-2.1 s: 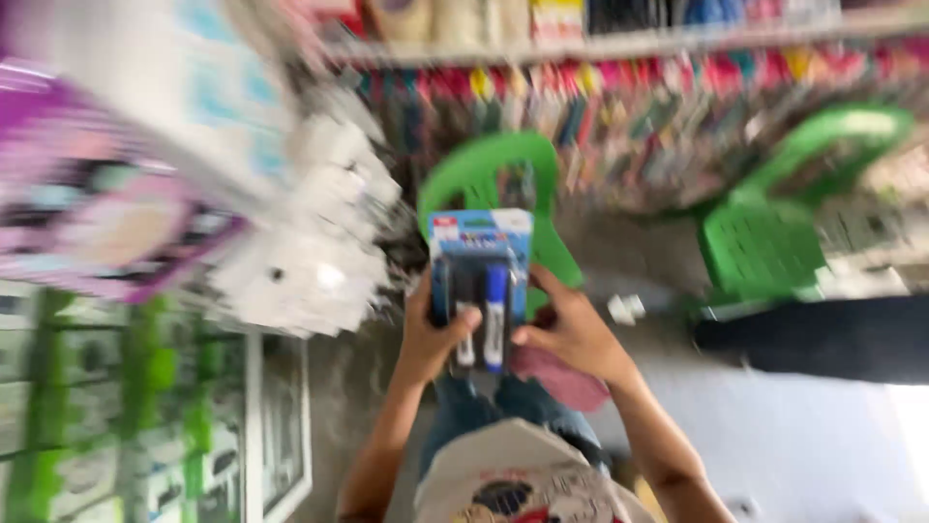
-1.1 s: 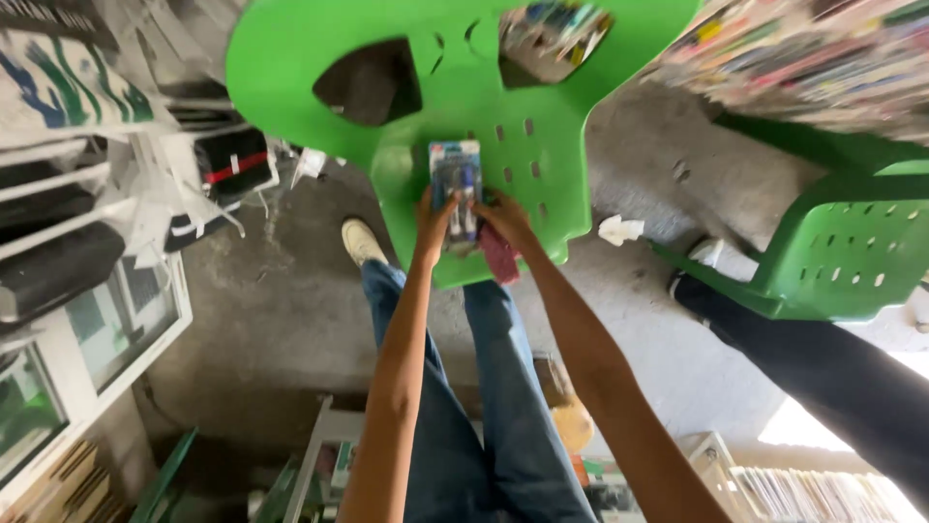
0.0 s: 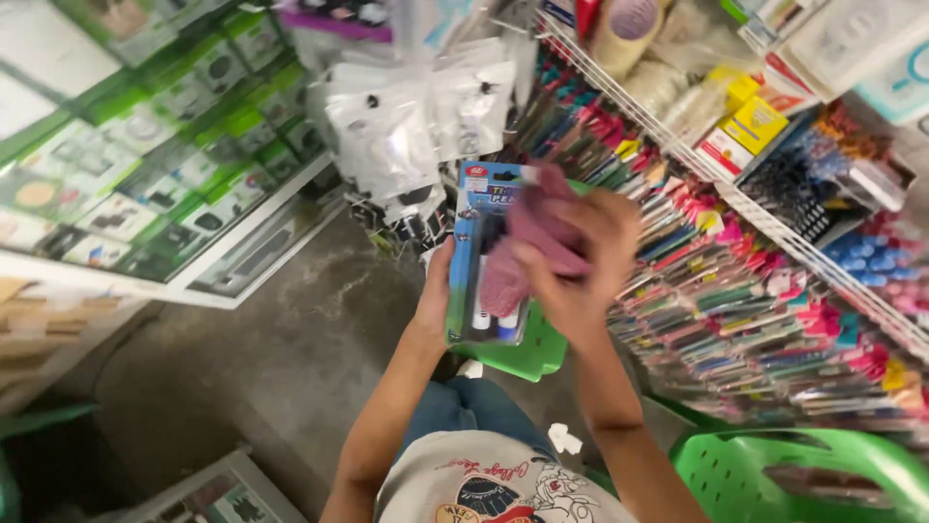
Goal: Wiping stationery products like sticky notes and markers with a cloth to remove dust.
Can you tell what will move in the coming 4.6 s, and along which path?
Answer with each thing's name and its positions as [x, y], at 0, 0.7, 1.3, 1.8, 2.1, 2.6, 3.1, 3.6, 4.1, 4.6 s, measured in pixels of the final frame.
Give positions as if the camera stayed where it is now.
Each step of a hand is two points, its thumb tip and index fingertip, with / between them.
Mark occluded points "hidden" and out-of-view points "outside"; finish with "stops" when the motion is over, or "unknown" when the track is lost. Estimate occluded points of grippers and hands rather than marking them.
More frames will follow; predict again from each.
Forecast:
blue whiteboard marker pack: [489, 254] [429, 299] [454, 342] [493, 292] [486, 277] [471, 253] [403, 272] [443, 286] [401, 253] [344, 192]
pink cloth: [531, 240] [408, 367] [452, 330] [530, 272] [528, 244] [415, 255] [470, 218] [443, 221] [463, 232] [442, 270]
left hand: [448, 239]/[494, 236] [387, 326]/[441, 326] [437, 323]/[468, 288] [456, 299]/[484, 247] [453, 286]/[487, 251] [415, 266]/[446, 235] [337, 266]/[432, 249] [366, 258]/[475, 250] [328, 235]/[410, 203] [276, 195]/[375, 154]
right hand: [516, 250]/[561, 213] [387, 409]/[381, 379] [443, 331]/[453, 280] [518, 258]/[498, 261] [488, 248]/[486, 222] [412, 238]/[418, 212] [450, 244]/[417, 204] [438, 222]/[414, 197] [435, 221]/[427, 195] [426, 245]/[423, 220]

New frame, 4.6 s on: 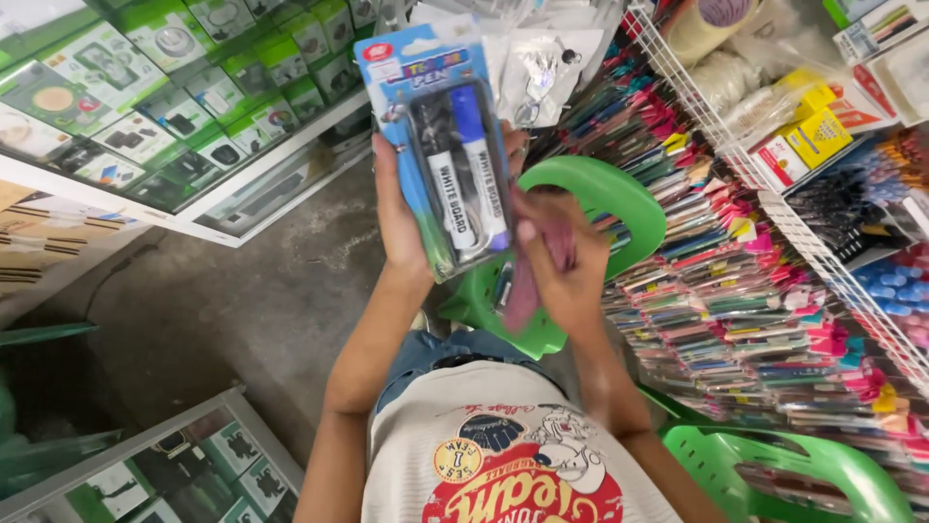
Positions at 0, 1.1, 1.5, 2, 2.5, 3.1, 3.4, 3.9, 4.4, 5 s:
blue whiteboard marker pack: [443, 153] [472, 183] [468, 160] [477, 188] [465, 206] [461, 208] [459, 209] [417, 223] [404, 250] [380, 271]
pink cloth: [537, 254] [491, 294] [496, 214] [473, 244] [477, 248] [474, 183] [460, 245] [421, 227] [424, 225] [447, 293]
left hand: [373, 144]/[482, 116] [411, 181]/[480, 147] [431, 154]/[496, 139] [442, 176]/[498, 178] [437, 189]/[490, 193] [445, 182]/[459, 157] [420, 201]/[449, 186] [392, 220]/[435, 196] [349, 246]/[408, 211] [316, 277]/[382, 224]
right hand: [525, 224]/[526, 198] [477, 281]/[480, 267] [480, 236]/[488, 180] [456, 268]/[474, 209] [465, 261]/[472, 209] [476, 183]/[480, 141] [448, 260]/[440, 215] [418, 235]/[407, 178] [411, 244]/[409, 191] [444, 298]/[437, 256]

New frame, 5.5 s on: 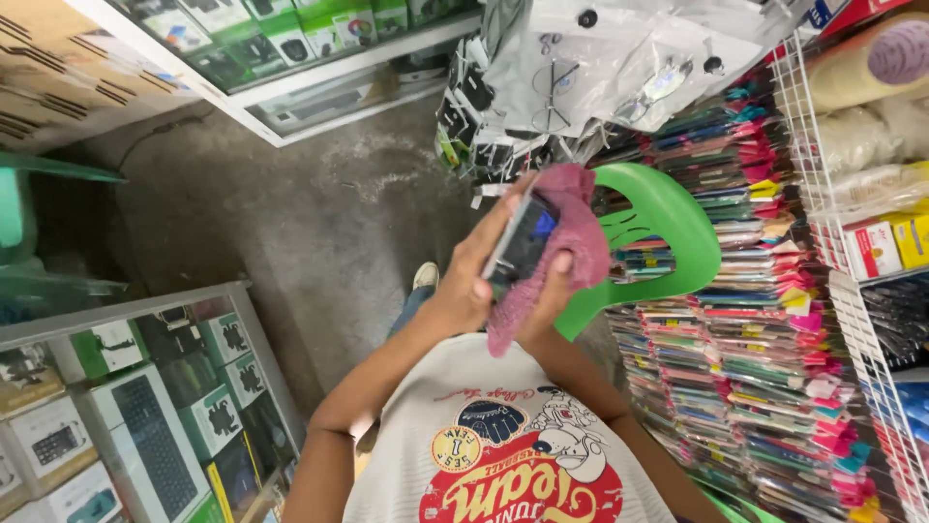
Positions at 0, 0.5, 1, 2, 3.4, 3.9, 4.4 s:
blue whiteboard marker pack: [523, 240] [544, 237] [533, 227] [548, 265] [538, 227] [546, 241] [517, 209]
pink cloth: [559, 250] [537, 295] [588, 208] [578, 272] [510, 259] [560, 272] [556, 225]
left hand: [479, 281]/[515, 194] [520, 292]/[551, 214] [507, 253]/[543, 191] [531, 256]/[569, 211] [513, 186]/[562, 210] [510, 273]/[559, 216] [496, 228]/[504, 237]
right hand: [559, 257]/[536, 207] [521, 306]/[540, 256] [565, 198]/[591, 179] [551, 274]/[571, 244] [480, 330]/[485, 286] [522, 273]/[544, 248] [562, 213]/[569, 185]

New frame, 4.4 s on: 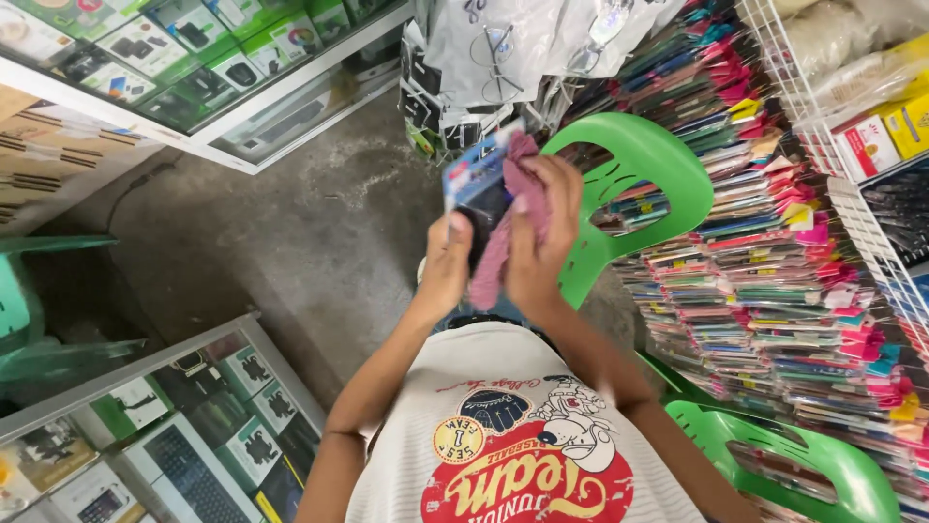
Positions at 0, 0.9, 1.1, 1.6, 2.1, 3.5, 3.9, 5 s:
blue whiteboard marker pack: [482, 196] [423, 164] [422, 163] [448, 185] [460, 161] [484, 218] [501, 208] [490, 180]
pink cloth: [515, 211] [512, 225] [499, 239] [604, 235] [485, 148] [543, 202] [556, 180] [477, 196]
left hand: [463, 221]/[477, 227] [341, 156]/[409, 95] [349, 153]/[408, 98] [371, 152]/[443, 112] [449, 173]/[471, 151] [448, 170]/[467, 165] [464, 187]/[470, 165] [451, 158]/[496, 154]
right hand: [519, 198]/[520, 167] [518, 208]/[521, 185] [485, 241]/[492, 227] [610, 232]/[597, 204] [473, 190]/[466, 135] [538, 193]/[563, 129] [549, 185]/[562, 142] [442, 254]/[468, 178]

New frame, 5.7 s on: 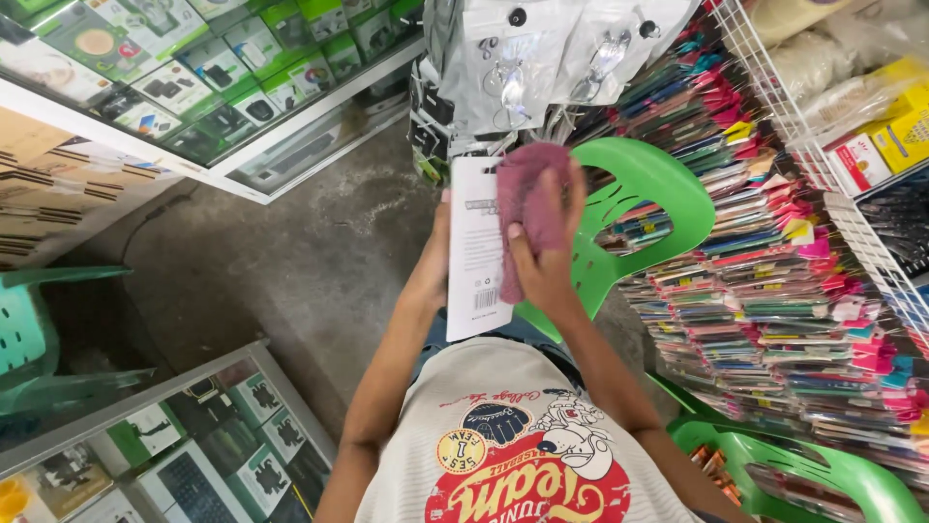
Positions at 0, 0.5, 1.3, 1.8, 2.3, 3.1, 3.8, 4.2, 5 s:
blue whiteboard marker pack: [480, 244] [476, 243] [512, 195] [481, 221] [494, 235] [494, 218] [454, 218] [491, 232] [478, 204]
pink cloth: [531, 206] [500, 195] [450, 190] [476, 167] [492, 171] [523, 171] [502, 268] [450, 307] [475, 203]
left hand: [443, 193]/[495, 193] [447, 196]/[488, 181] [453, 182]/[480, 160] [457, 174]/[485, 140] [463, 175]/[485, 143] [456, 162]/[511, 154] [398, 193]/[459, 172] [432, 193]/[502, 188] [438, 161]/[489, 151]
right hand: [510, 231]/[544, 178] [490, 244]/[483, 196] [474, 207]/[482, 144] [466, 215]/[485, 133] [477, 203]/[470, 142] [519, 195]/[533, 127] [516, 269]/[514, 214] [454, 353]/[470, 296] [466, 248]/[452, 202]

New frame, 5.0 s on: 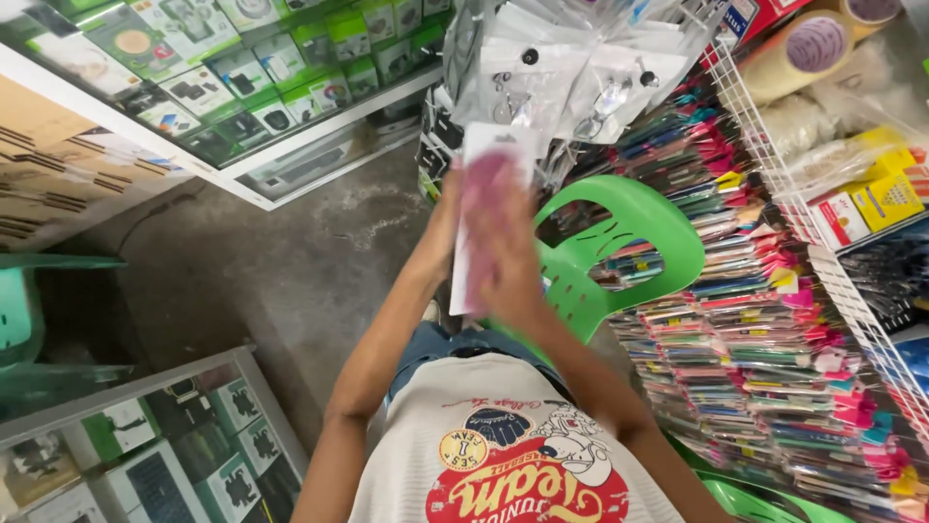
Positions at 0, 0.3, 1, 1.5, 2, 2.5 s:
blue whiteboard marker pack: [488, 215] [491, 256] [535, 261] [528, 292] [531, 292] [534, 286]
pink cloth: [488, 211] [500, 202] [487, 343] [573, 239] [591, 259] [593, 242]
left hand: [454, 171]/[501, 167] [469, 186]/[508, 178] [513, 219]/[556, 243] [535, 234]/[556, 252] [540, 247]/[554, 243] [548, 261]/[549, 233]
right hand: [475, 253]/[466, 208] [477, 242]/[469, 206] [482, 351]/[483, 331] [561, 224]/[565, 214] [598, 266]/[587, 239] [627, 226]/[609, 201]

